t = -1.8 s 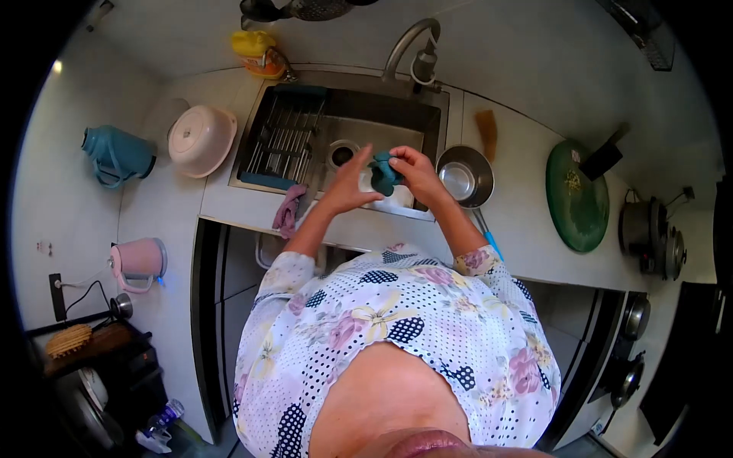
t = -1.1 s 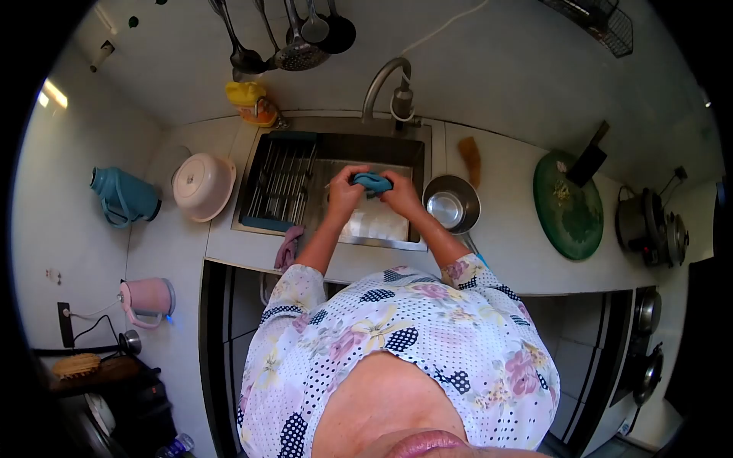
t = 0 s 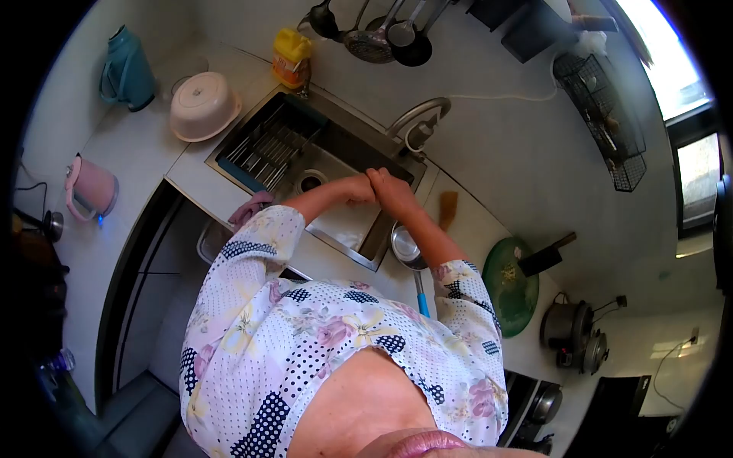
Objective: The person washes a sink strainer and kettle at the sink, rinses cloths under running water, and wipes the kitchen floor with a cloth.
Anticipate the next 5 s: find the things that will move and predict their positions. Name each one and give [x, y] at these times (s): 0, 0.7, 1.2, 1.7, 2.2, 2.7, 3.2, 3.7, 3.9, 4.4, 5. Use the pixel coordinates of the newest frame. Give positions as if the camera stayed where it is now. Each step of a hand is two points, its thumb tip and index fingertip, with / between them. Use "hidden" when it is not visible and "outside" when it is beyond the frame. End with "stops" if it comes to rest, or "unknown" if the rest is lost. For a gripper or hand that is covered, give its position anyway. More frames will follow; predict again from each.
teal dishcloth: [369, 184] [369, 182] [368, 189] [366, 197] [365, 204] [356, 213] [346, 211] [352, 216] [347, 220] [344, 221] [358, 224]
left hand: [375, 200]/[373, 198] [359, 183]/[358, 179] [355, 215]/[352, 213] [354, 210]/[353, 208] [358, 211]/[356, 205] [346, 196]/[346, 205] [339, 190]/[341, 196] [349, 205]/[350, 209] [344, 208]/[343, 211] [334, 211]/[339, 202] [345, 203]/[352, 210]
right hand: [379, 190]/[372, 177] [360, 190]/[360, 188] [362, 208]/[359, 193] [352, 221]/[360, 222] [368, 210]/[372, 213] [370, 219]/[371, 220] [363, 218]/[361, 216] [364, 217]/[362, 218] [357, 218]/[356, 217] [358, 215]/[356, 219] [363, 207]/[360, 206]

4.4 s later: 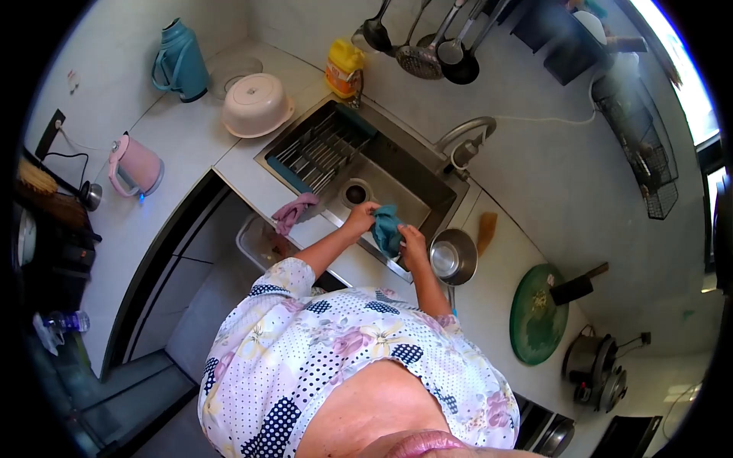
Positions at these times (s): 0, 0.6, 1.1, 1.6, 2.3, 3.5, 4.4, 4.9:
teal dishcloth: [386, 230] [400, 233] [397, 229] [376, 257] [373, 204] [371, 254] [366, 258] [358, 255]
left hand: [377, 219]/[383, 211] [388, 212]/[394, 220] [397, 219]/[396, 217] [389, 238]/[392, 233] [350, 205]/[351, 196] [346, 251]/[355, 240] [331, 264]/[352, 235] [341, 266]/[359, 241]
right hand: [400, 225]/[397, 229] [406, 218]/[402, 217] [403, 228]/[397, 226] [376, 237]/[368, 238] [393, 219]/[393, 216] [358, 269]/[357, 261] [349, 286]/[346, 280] [368, 262]/[374, 247]

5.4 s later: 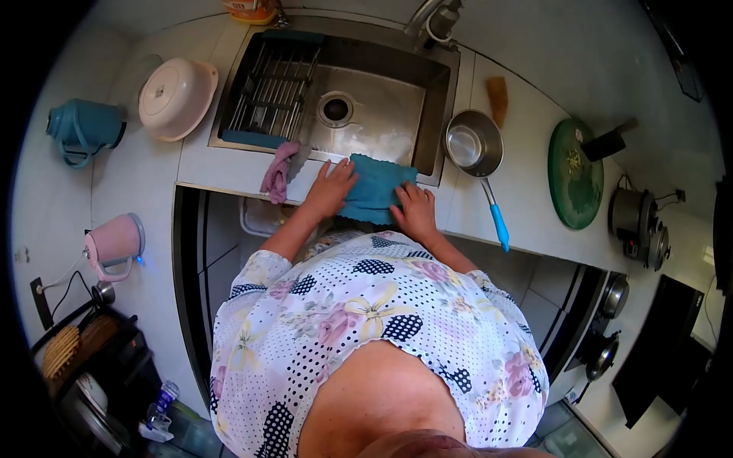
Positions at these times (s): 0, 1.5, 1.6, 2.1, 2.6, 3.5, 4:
teal dishcloth: [376, 189] [366, 202] [366, 202] [366, 202] [366, 202] [374, 189] [370, 189]
pink-purple dishcloth: [278, 172] [340, 168] [345, 170] [270, 109] [278, 178] [291, 171] [280, 171]
left hand: [345, 206]/[358, 178] [308, 160]/[313, 156] [316, 172]/[320, 166] [225, 143]/[226, 132] [234, 154]/[227, 143] [271, 157]/[250, 143] [271, 170]/[257, 155]
right hand: [395, 211]/[398, 189] [369, 155]/[367, 158] [368, 152]/[366, 157] [313, 139]/[312, 134] [317, 159]/[315, 148] [396, 208]/[394, 202] [480, 203]/[486, 188]

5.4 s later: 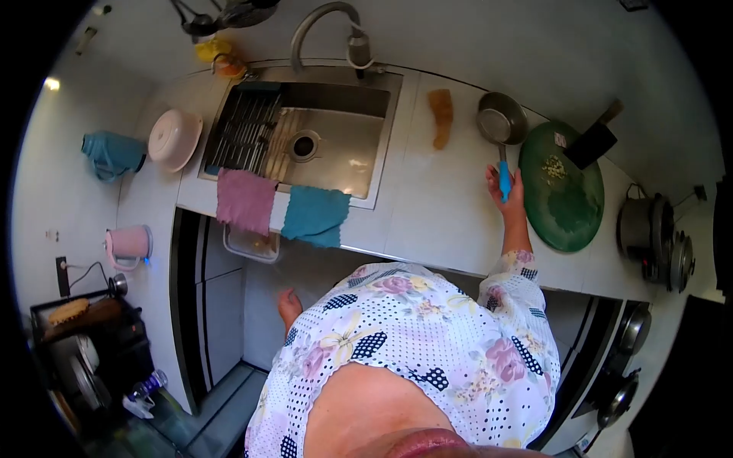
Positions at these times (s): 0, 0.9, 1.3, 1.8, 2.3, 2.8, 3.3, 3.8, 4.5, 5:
left hand: [294, 298]/[291, 290] [301, 357]/[303, 357] [317, 371]/[320, 371] [323, 367]/[326, 366] [373, 375]/[376, 374] [386, 425]/[386, 423] [392, 402]/[394, 399] [377, 417]/[379, 414] [390, 406]/[391, 403] [411, 422]/[413, 417]
right hand: [510, 170]/[497, 168] [301, 205]/[301, 191] [294, 211]/[293, 214] [282, 289]/[281, 285] [289, 308]/[289, 303] [285, 367]/[286, 362] [282, 406]/[281, 403] outside [368, 444]/[368, 445] outside/[437, 457]

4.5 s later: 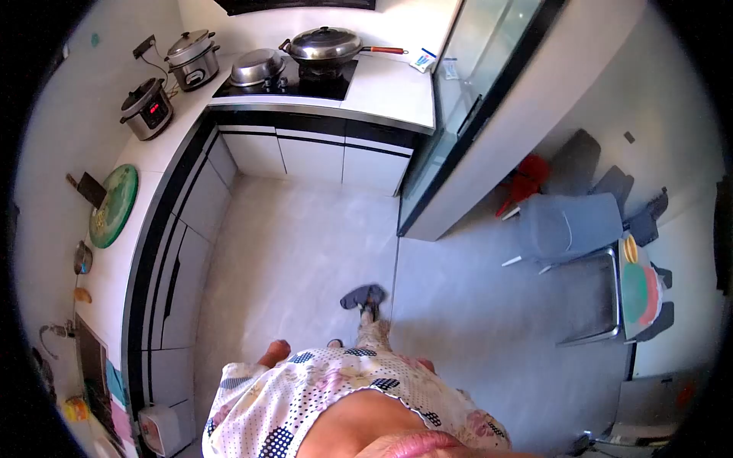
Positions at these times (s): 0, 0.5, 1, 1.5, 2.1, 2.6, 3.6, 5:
grey and yellow cleaning cloth: [363, 297] [363, 297] [363, 297] [363, 297] [363, 297] [363, 297] [285, 219] [307, 246]
left hand: [288, 351]/[287, 350] [311, 324]/[309, 321] [296, 325]/[293, 324] [261, 311]/[260, 311] [263, 280]/[267, 284] [259, 344]/[259, 350] [266, 212]/[269, 217] [272, 233]/[270, 230]
right hand: [407, 367]/[412, 366] [412, 265]/[413, 268] [372, 261]/[372, 256] [364, 232]/[369, 231] [334, 197]/[336, 198] [354, 206]/[356, 206] [284, 201]/[280, 200] [305, 217]/[305, 218]

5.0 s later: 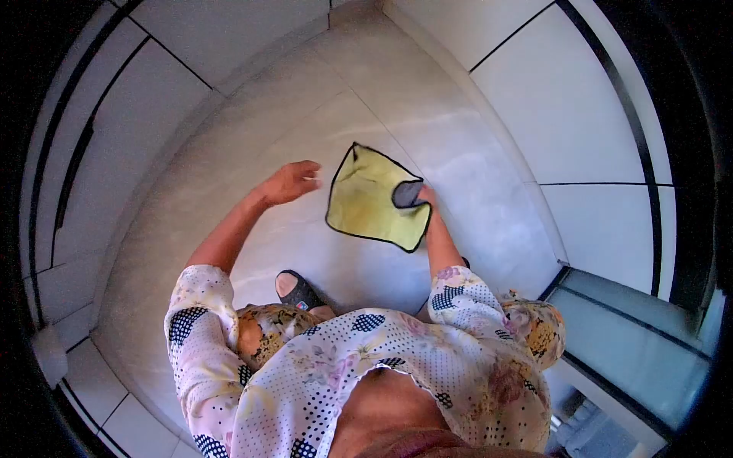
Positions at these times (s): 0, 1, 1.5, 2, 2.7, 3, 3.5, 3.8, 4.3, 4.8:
grey and yellow cleaning cloth: [376, 199] [396, 217] [388, 223] [511, 237] [408, 127] [309, 181] [462, 173] [392, 154] [303, 239] [320, 207]
left hand: [319, 184]/[322, 167] [280, 201]/[277, 195] [275, 214]/[276, 211] [267, 217]/[269, 205] [267, 247]/[264, 200] [263, 235]/[266, 197] [234, 221]/[225, 195] [240, 224]/[226, 197] [277, 198]/[277, 191] [310, 205]/[311, 197]
right hand: [421, 179]/[418, 176] [423, 191]/[426, 181] [397, 207]/[395, 195] [529, 231]/[534, 235] [404, 148]/[403, 138] [327, 171]/[322, 164] [488, 165]/[481, 159] [379, 174]/[389, 151] [317, 236]/[309, 222] [335, 201]/[326, 200]

